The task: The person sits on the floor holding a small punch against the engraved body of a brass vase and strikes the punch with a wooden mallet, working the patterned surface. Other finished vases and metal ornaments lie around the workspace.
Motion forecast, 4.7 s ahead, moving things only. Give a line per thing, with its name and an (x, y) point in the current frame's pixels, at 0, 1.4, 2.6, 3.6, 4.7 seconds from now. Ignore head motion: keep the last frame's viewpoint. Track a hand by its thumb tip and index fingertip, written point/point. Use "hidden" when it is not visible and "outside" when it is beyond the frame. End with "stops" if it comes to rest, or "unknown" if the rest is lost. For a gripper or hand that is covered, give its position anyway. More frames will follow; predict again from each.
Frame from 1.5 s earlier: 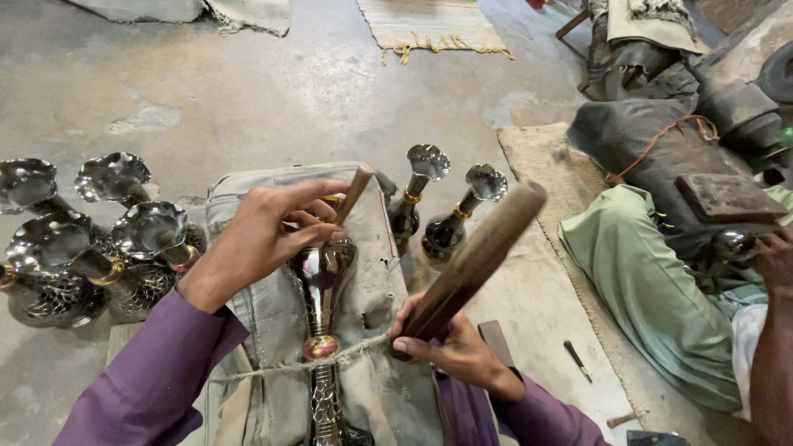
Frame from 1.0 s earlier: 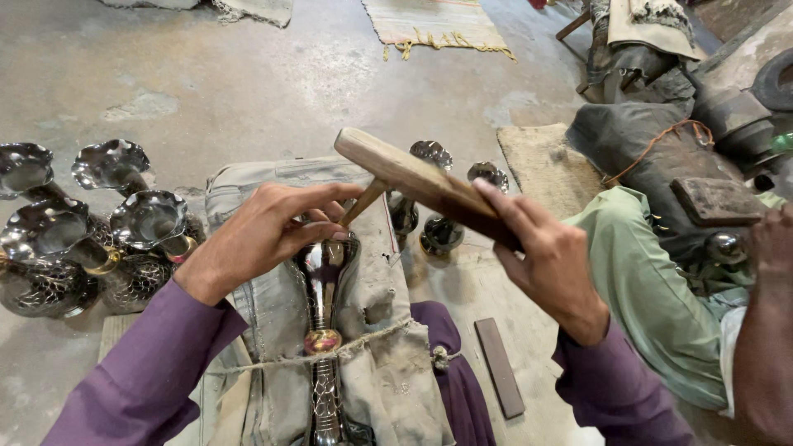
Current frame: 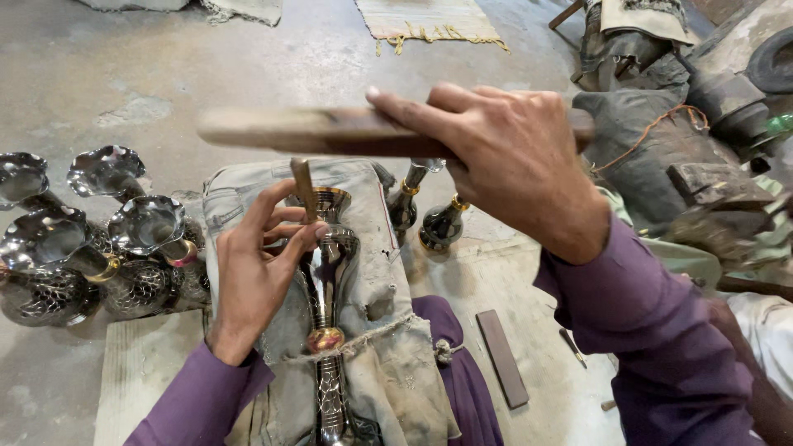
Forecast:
wooden mallet stick: (390, 133) (423, 178) (491, 221) (439, 122) (415, 177)
small engraving punch: (306, 193) (358, 200) (379, 225) (332, 213) (331, 212)
left hand: (321, 224)/(299, 180) (345, 234)/(354, 187) (353, 250)/(381, 213) (330, 239)/(327, 193) (334, 240)/(326, 195)
right hand: (445, 134)/(376, 91) (491, 226)/(464, 165) (480, 257)/(493, 207) (492, 175)/(461, 100) (487, 200)/(452, 153)

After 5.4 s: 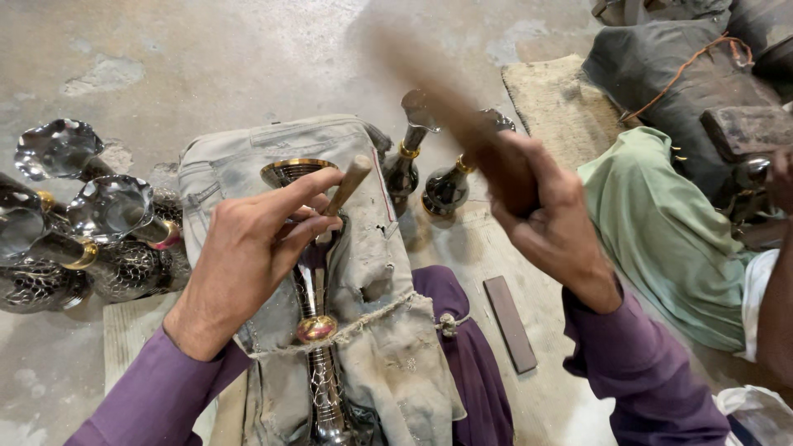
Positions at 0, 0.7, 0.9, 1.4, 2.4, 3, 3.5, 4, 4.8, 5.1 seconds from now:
wooden mallet stick: (461, 121) (550, 204) (458, 218) (469, 216) (427, 136) (487, 122) (477, 171) (438, 198) (403, 139) (392, 143)
small engraving punch: (346, 190) (384, 226) (372, 204) (326, 168) (351, 165) (380, 175) (387, 183) (329, 166) (310, 187) (308, 197)
left hand: (332, 221)/(337, 166) (343, 240)/(380, 212) (337, 220)/(377, 197) (334, 202)/(316, 151) (341, 199)/(346, 145) (357, 204)/(377, 159) (357, 211)/(380, 169) (333, 202)/(321, 148) (322, 209)/(298, 168) (328, 218)/(299, 176)
right hand: (494, 194)/(500, 135) (479, 236)/(492, 209) (478, 260)/(478, 229) (412, 310)/(422, 293) (502, 181)/(480, 104) (487, 218)/(494, 149) (484, 237)/(486, 174) (493, 230)/(465, 179) (450, 147)/(410, 89) (457, 152)/(413, 89)

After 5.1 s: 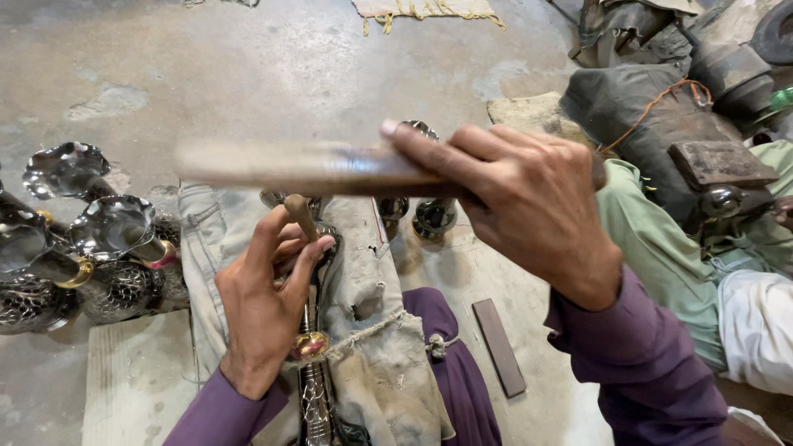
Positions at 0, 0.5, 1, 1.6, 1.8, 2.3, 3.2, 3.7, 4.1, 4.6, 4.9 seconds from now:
wooden mallet stick: (384, 170) (378, 136) (431, 134) (453, 204) (442, 213) (438, 214) (407, 149) (347, 141) (407, 203) (415, 224) (443, 180)
small engraving punch: (304, 219) (311, 217) (350, 211) (382, 220) (386, 226) (387, 228) (337, 208) (311, 219) (313, 230) (339, 222) (344, 221)
left hand: (322, 240)/(295, 199) (322, 241)/(299, 202) (339, 240)/(342, 193) (356, 250)/(380, 208) (358, 250)/(389, 212) (351, 253)/(384, 216) (325, 237)/(329, 187) (315, 245)/(299, 204) (317, 251)/(299, 211) (325, 251)/(335, 198) (326, 253)/(333, 201)
right hand: (444, 179)/(404, 122) (474, 188)/(442, 129) (485, 220)/(465, 157) (474, 259)/(477, 220) (467, 267)/(470, 233) (464, 276)/(464, 242) (494, 199)/(475, 136) (464, 188)/(423, 148) (483, 212)/(441, 168) (476, 258)/(440, 207) (498, 223)/(475, 169)

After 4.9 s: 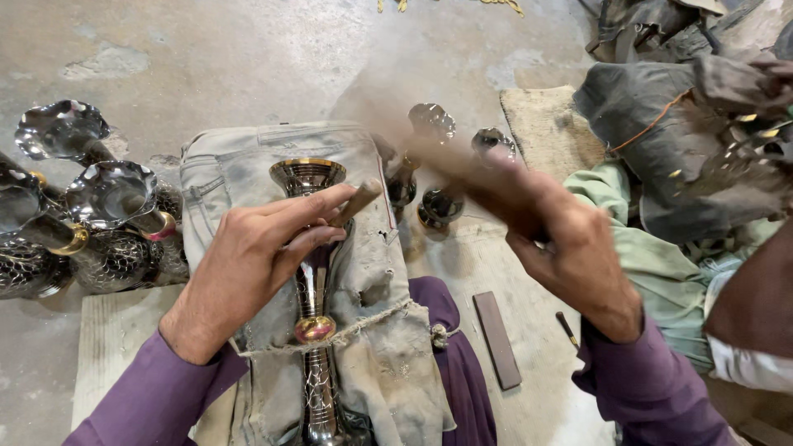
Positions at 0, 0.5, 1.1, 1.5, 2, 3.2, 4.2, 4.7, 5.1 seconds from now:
wooden mallet stick: (458, 167) (421, 182) (383, 194) (400, 183) (412, 203) (439, 186) (452, 222) (478, 232) (454, 222)
small engraving punch: (354, 203) (318, 216) (305, 231) (327, 219) (320, 233) (371, 206) (397, 233) (384, 231) (320, 205)
left hand: (334, 235)/(345, 181) (313, 229)/(308, 192) (311, 236)/(286, 206) (318, 240)/(315, 197) (322, 243)/(317, 221) (351, 235)/(366, 185) (349, 241)/(395, 224) (350, 255)/(374, 221) (316, 234)/(313, 182)
right hand: (510, 216)/(495, 157) (497, 181)/(461, 138) (465, 187)/(426, 135) (482, 193)/(460, 148) (497, 204)/(483, 159) (496, 224)/(500, 193) (472, 263)/(479, 242) (480, 260)/(491, 236) (475, 269)/(480, 225)

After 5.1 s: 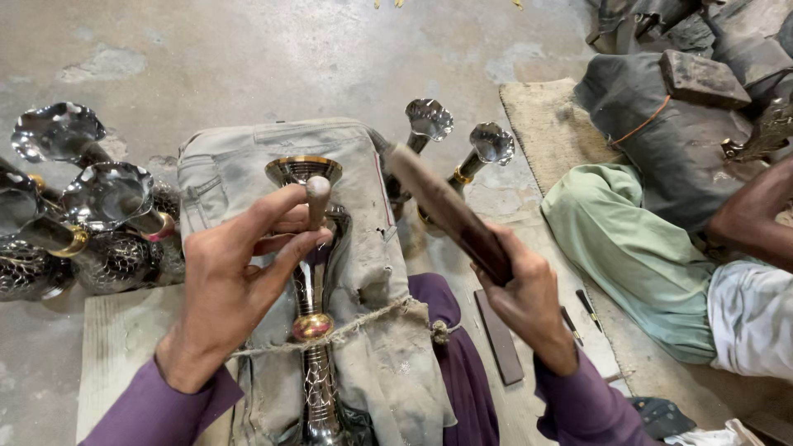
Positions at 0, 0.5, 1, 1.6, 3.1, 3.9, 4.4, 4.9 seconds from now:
wooden mallet stick: (454, 218) (494, 137) (418, 188) (367, 418) (488, 233) (376, 75) (403, 107) (408, 123)
small engraving punch: (317, 203) (328, 216) (308, 226) (276, 337) (282, 168) (284, 177) (306, 163) (333, 163)
left hand: (314, 232)/(310, 180) (325, 242)/(318, 198) (310, 249)/(304, 213) (309, 362)/(278, 328) (305, 201)/(275, 150) (313, 203)/(273, 157) (322, 194)/(300, 148) (330, 199)/(325, 146)
right hand: (475, 264)/(480, 221) (508, 223)/(537, 163) (499, 241)/(481, 185) (365, 417)/(357, 400) (443, 299)/(453, 279) (487, 130)/(447, 39) (482, 136)/(431, 68) (508, 177)/(467, 101)

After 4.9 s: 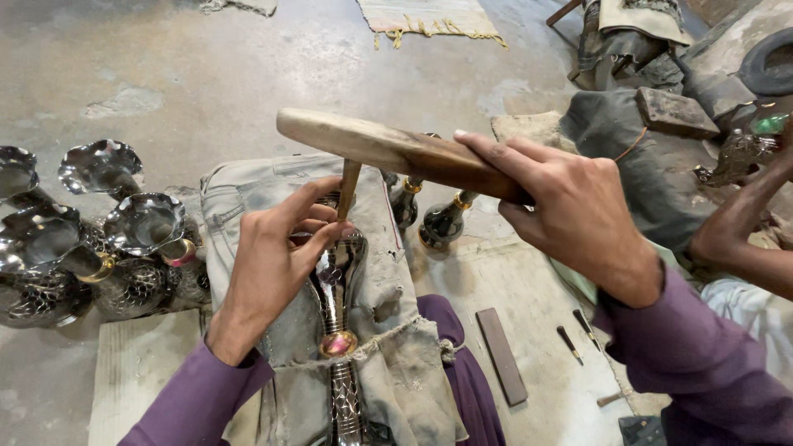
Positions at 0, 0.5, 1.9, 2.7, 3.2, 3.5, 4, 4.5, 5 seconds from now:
wooden mallet stick: (415, 156) (439, 175) (455, 219) (349, 120) (319, 110) (393, 63) (426, 97) (459, 131) (504, 164)
small engraving punch: (347, 192) (370, 201) (346, 186) (306, 193) (297, 207) (302, 208) (340, 205) (350, 208) (373, 223)
left hand: (344, 225)/(340, 177) (350, 232)/(367, 183) (342, 224)/(347, 172) (328, 227)/(304, 186) (325, 234)/(292, 197) (327, 233)/(294, 194) (336, 235)/(334, 187) (344, 241)/(346, 189) (353, 255)/(369, 207)
right hand: (507, 203)/(469, 137) (507, 241)/(493, 176) (507, 262)/(488, 209) (467, 142)/(396, 70) (418, 126)/(386, 70) (452, 130)/(415, 28) (480, 177)/(472, 116) (509, 204)/(510, 151) (494, 233)/(507, 194)

